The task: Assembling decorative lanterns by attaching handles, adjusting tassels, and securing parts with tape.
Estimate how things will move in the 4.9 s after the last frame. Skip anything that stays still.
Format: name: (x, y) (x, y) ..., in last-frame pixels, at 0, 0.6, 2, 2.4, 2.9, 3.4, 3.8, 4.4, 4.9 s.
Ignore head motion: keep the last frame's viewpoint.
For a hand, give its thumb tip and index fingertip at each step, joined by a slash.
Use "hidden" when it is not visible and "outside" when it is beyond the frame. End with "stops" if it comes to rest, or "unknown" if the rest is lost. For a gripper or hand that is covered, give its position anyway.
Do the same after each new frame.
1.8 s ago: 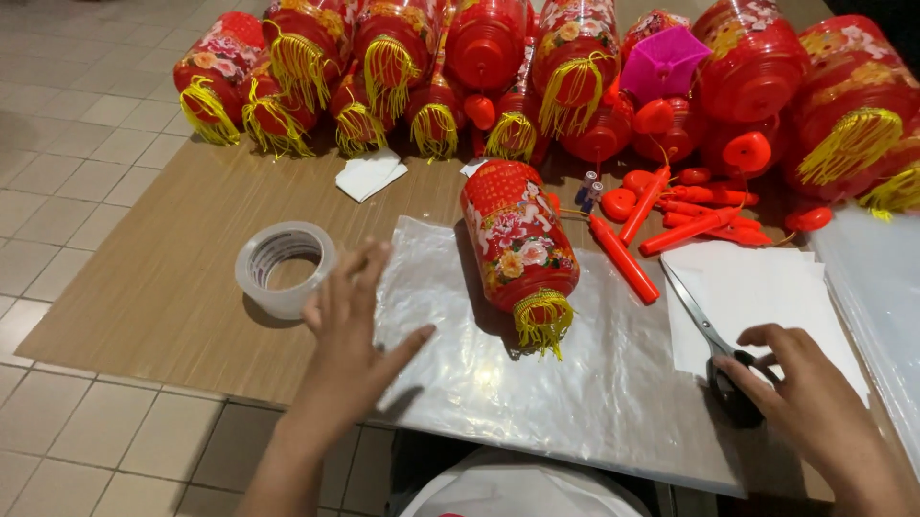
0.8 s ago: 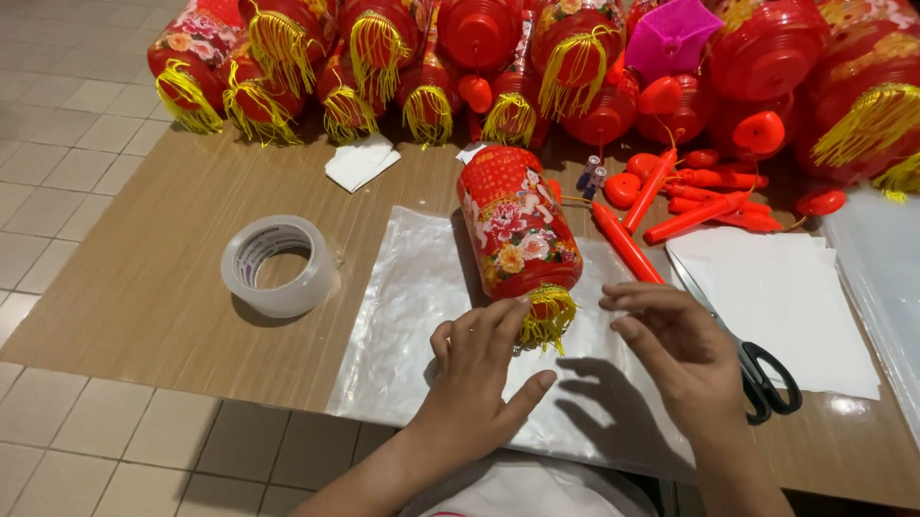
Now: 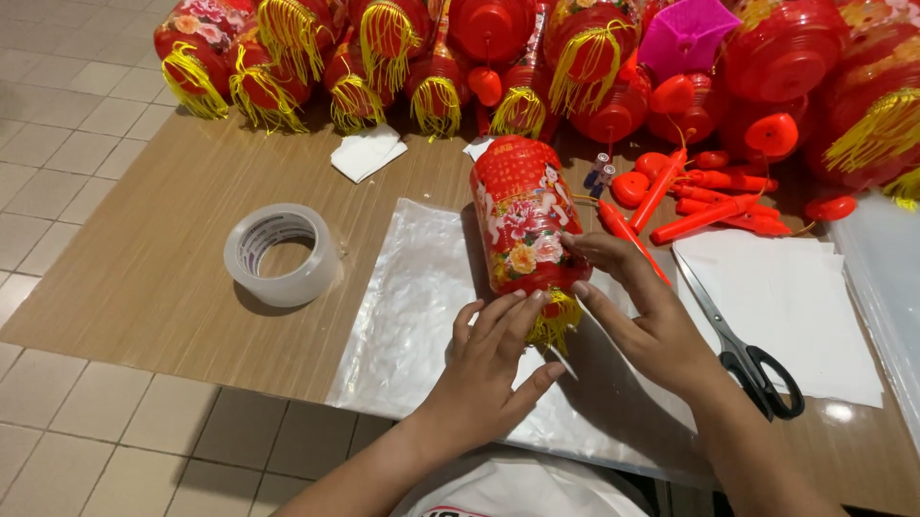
left hand: (557, 368)/(540, 298) (552, 353)/(535, 282) (552, 349)/(534, 278) (551, 348)/(534, 278) (551, 350)/(533, 277) (549, 351)/(534, 282) (545, 341)/(523, 282) (555, 350)/(527, 282) (551, 345)/(536, 282)
right hand: (579, 291)/(570, 245) (576, 307)/(575, 299) (566, 311)/(563, 284) (568, 309)/(560, 282) (560, 303)/(554, 269) (568, 297)/(566, 286) (561, 293)/(566, 286) (558, 292)/(564, 282) (563, 294)/(562, 279)

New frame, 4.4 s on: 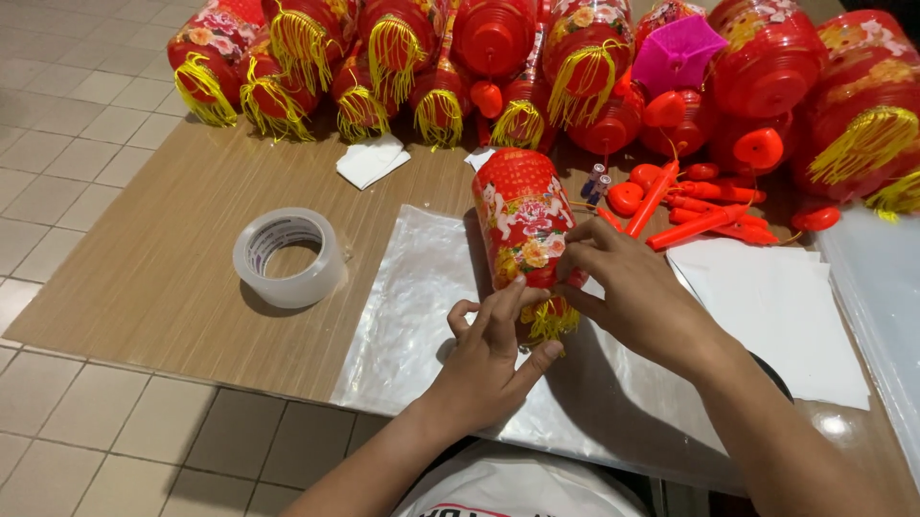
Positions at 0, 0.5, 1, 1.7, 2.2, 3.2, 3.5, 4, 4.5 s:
red floral lantern with yellow tassel: (525, 225) (519, 216) (505, 223) (501, 231) (505, 236) (509, 241) stops
left hand: (554, 348)/(527, 282) (551, 343)/(535, 282) (513, 276)/(534, 232) (514, 293)/(534, 249) (530, 292)/(546, 251) (570, 265)/(577, 244) (566, 266)/(574, 244) (566, 268)/(573, 248) (571, 316)/(578, 295)
right hand: (557, 293)/(562, 284) (561, 296)/(561, 281) (544, 284)/(542, 274) (588, 324)/(651, 257) (535, 341)/(591, 301) (562, 309)/(615, 271) (570, 305)/(618, 263) (604, 301)/(636, 266) (624, 304)/(647, 266)

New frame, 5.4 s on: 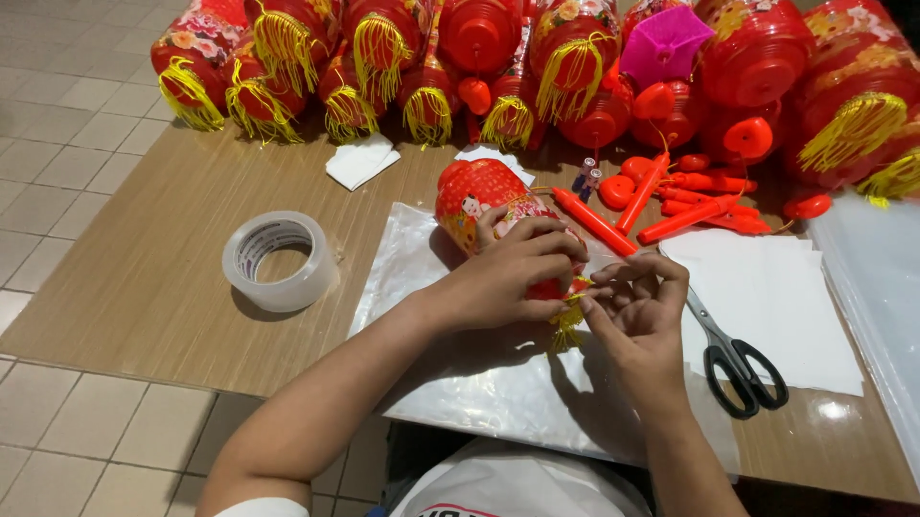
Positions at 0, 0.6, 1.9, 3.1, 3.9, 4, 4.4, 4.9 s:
red floral lantern with yellow tassel: (510, 233) (504, 228) (495, 253) (487, 244) (552, 231) (554, 232) (532, 303) (513, 318)
left hand: (568, 307)/(562, 292) (557, 302)/(550, 301) (537, 336)/(557, 281) (502, 349)/(573, 240) (551, 305)/(574, 176) (547, 303)/(566, 173) (539, 295)/(589, 220) (531, 247)/(569, 251)
right hand: (586, 302)/(637, 259) (673, 274)/(725, 254) (541, 337)/(604, 276) (582, 320)/(630, 277) (608, 326)/(691, 302) (610, 329)/(697, 305) (637, 272)/(693, 194) (633, 199)/(677, 146)

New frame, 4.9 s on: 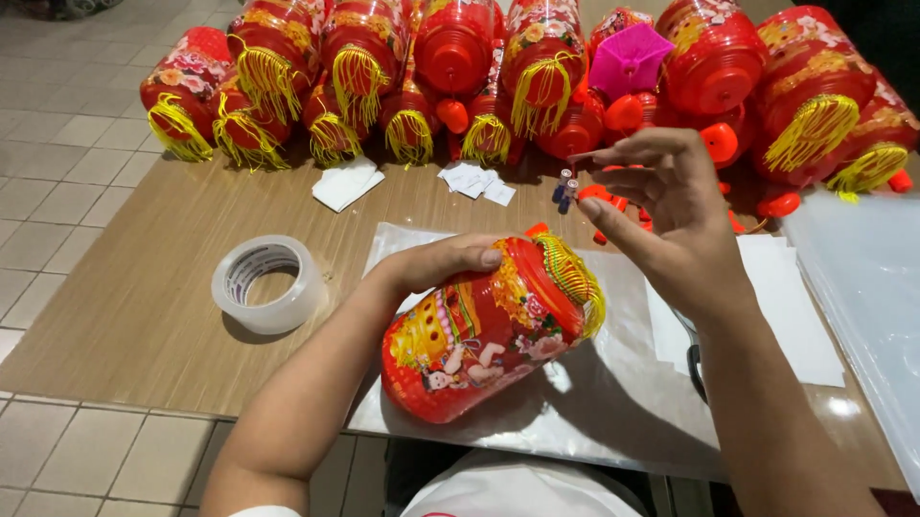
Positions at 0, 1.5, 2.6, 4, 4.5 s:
red floral lantern with yellow tassel: (489, 327) (555, 295) (599, 351) (570, 246) (570, 247)
left hand: (500, 258)/(541, 260) (541, 296)/(528, 202) (544, 311)/(583, 245) (536, 244)/(521, 191) (540, 247)/(526, 194)
right hand: (587, 208)/(622, 157) (577, 323)/(662, 202) (647, 344)/(586, 198) (567, 237)/(566, 231) (561, 246)/(561, 246)

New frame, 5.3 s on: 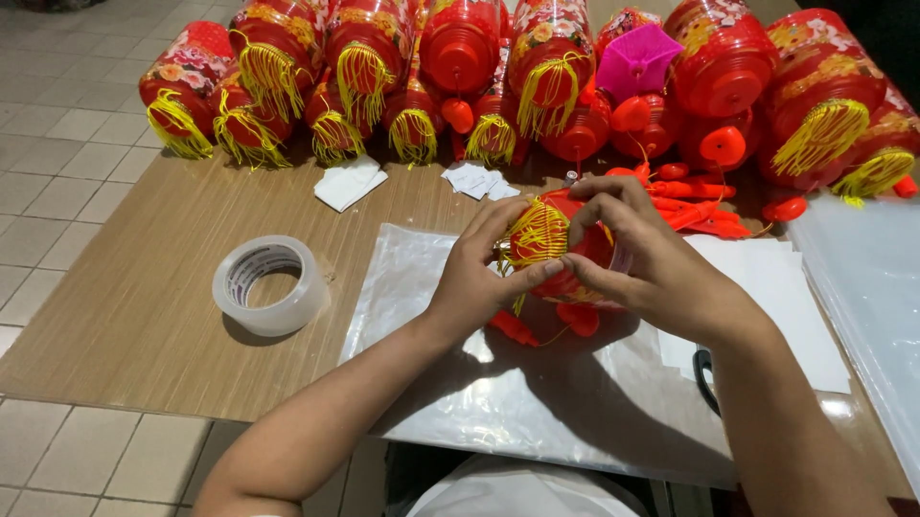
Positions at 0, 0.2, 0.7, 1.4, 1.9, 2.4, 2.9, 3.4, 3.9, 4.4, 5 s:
red floral lantern with yellow tassel: (571, 251) (570, 252) (582, 264) (578, 262) (570, 258) (574, 258) (582, 265) (577, 261) (574, 258) (626, 211) (575, 223)
left hand: (556, 263)/(537, 203) (557, 266)/(537, 203) (565, 297)/(555, 223) (563, 279)/(545, 214) (556, 267)/(540, 219) (558, 270)/(542, 219) (568, 292)/(550, 227) (563, 286)/(549, 220) (529, 231)/(520, 224) (439, 177)/(440, 144) (524, 249)/(527, 225)
right hand: (572, 259)/(576, 254) (573, 260)/(571, 212) (600, 271)/(601, 204) (585, 254)/(584, 209) (558, 282)/(570, 213) (568, 282)/(578, 213) (596, 241)/(610, 209) (571, 290)/(587, 220) (587, 332)/(610, 207) (661, 236)/(654, 179) (587, 290)/(625, 197)

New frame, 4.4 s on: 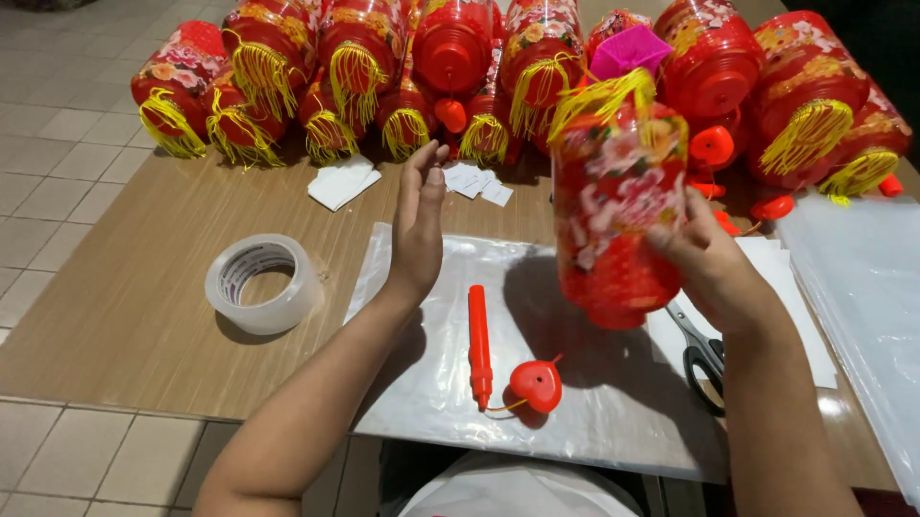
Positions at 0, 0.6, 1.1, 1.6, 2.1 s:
red floral lantern with yellow tassel: (618, 208) (568, 220) (574, 225) (588, 218) (582, 237)
left hand: (434, 174)/(434, 142) (517, 245)/(520, 222) (532, 253)/(533, 226) (533, 273)/(548, 229) (300, 320)/(289, 297)
right hand: (652, 232)/(645, 177) (581, 287)/(617, 194) (580, 299)/(616, 196) (585, 288)/(636, 187) (595, 308)/(626, 205)

